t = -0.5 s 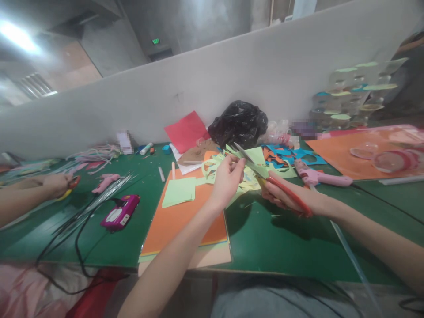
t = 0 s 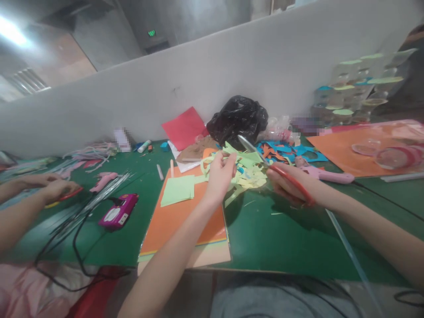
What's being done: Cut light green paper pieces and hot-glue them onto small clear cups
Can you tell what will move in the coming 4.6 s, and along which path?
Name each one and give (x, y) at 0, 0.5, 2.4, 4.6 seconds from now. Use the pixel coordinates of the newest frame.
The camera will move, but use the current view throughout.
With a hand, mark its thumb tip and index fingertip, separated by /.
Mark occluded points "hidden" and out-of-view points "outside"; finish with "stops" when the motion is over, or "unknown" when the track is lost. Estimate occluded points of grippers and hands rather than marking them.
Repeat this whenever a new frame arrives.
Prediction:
red and yellow scissors: hidden (282, 168) (269, 168) (269, 168)
left hand: (236, 152)/(233, 161) (244, 165)/(249, 154) (242, 160)/(246, 160) (244, 162)/(246, 166)

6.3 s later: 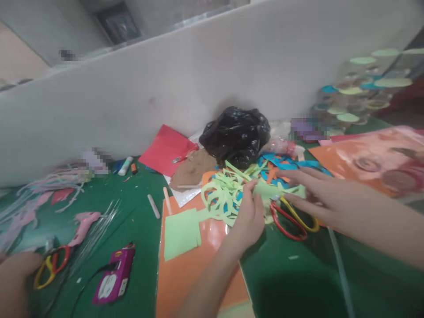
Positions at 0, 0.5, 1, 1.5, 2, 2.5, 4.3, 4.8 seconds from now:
light green paper circle: (266, 192) (304, 223) (277, 222) (283, 250) (294, 247) (286, 243) (277, 245) (277, 245)
small clear cup: (256, 211) (256, 211) (256, 211) (256, 211) (256, 211) (258, 210) (266, 238) (268, 235)
pink hot glue gun: (329, 200) (329, 200) (329, 200) (329, 200) (329, 200) (329, 200) (372, 203) (326, 240)
left hand: (257, 195)/(258, 183) (299, 234)/(290, 216) (271, 226)/(268, 242) (278, 243)/(276, 262) (294, 248)/(293, 257) (256, 221)/(261, 207) (271, 246)/(258, 228) (271, 243)/(260, 228)
right hand: (286, 193)/(278, 180) (296, 219)/(312, 233) (286, 236)/(278, 221) (293, 263)/(284, 247) (307, 252)/(297, 243) (298, 239)/(287, 234) (349, 214)/(336, 211) (316, 252)/(319, 265)

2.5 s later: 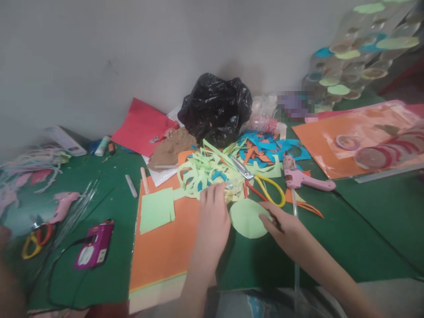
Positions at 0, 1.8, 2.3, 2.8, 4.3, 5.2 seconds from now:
light green paper circle: (249, 218) (240, 222) stops
small clear cup: (232, 189) (235, 217) (238, 214) (239, 214) (233, 212) (230, 213)
pink hot glue gun: (298, 178) (332, 182) (286, 215) (291, 217) (291, 221) (293, 223)
left hand: (222, 199)/(230, 187) (236, 221)/(227, 206) (237, 219)/(229, 205) (239, 219)/(234, 204) (234, 216)/(226, 202) (232, 214)/(223, 202)
right hand: (260, 215)/(254, 210) (309, 192)/(300, 189) (275, 225)/(277, 235) (275, 223)/(277, 233) (276, 227)/(280, 241) (280, 230)/(278, 241)

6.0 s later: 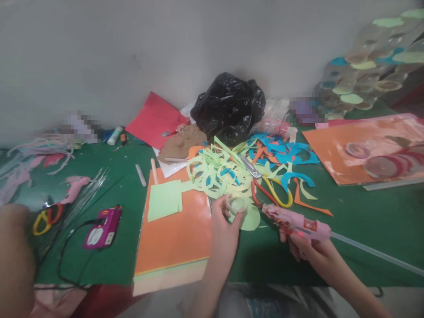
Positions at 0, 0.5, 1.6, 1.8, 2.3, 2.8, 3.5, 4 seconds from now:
pink hot glue gun: (301, 225) (302, 224) (300, 226) (299, 227) (299, 228) (301, 229) (290, 228) (289, 227)
right hand: (288, 231)/(282, 242) (288, 229)/(282, 240) (287, 236)/(283, 245) (287, 237)/(284, 248) (285, 236)/(295, 257) (288, 236)/(281, 246) (278, 237)/(274, 245) (278, 235)/(278, 252)

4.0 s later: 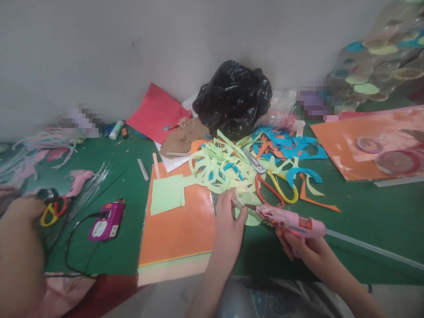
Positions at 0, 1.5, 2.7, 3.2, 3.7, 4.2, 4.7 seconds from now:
light green paper circle: (251, 211) (251, 211) (251, 211) (251, 211) (234, 215) (215, 223) (231, 223)
small clear cup: (242, 200) (243, 211) (248, 211) (247, 213) (233, 220) (216, 229) (235, 230)
pink hot glue gun: (295, 223) (358, 205) hidden (307, 177) (309, 184) stops
left hand: (240, 207)/(238, 192) (241, 220)/(238, 203) (248, 216)/(248, 201) (248, 217)/(247, 201) (232, 227)/(231, 208) (217, 235)/(212, 217) (230, 238)/(210, 206)
right hand: (283, 231)/(281, 247) (336, 209)/(329, 233) unknown

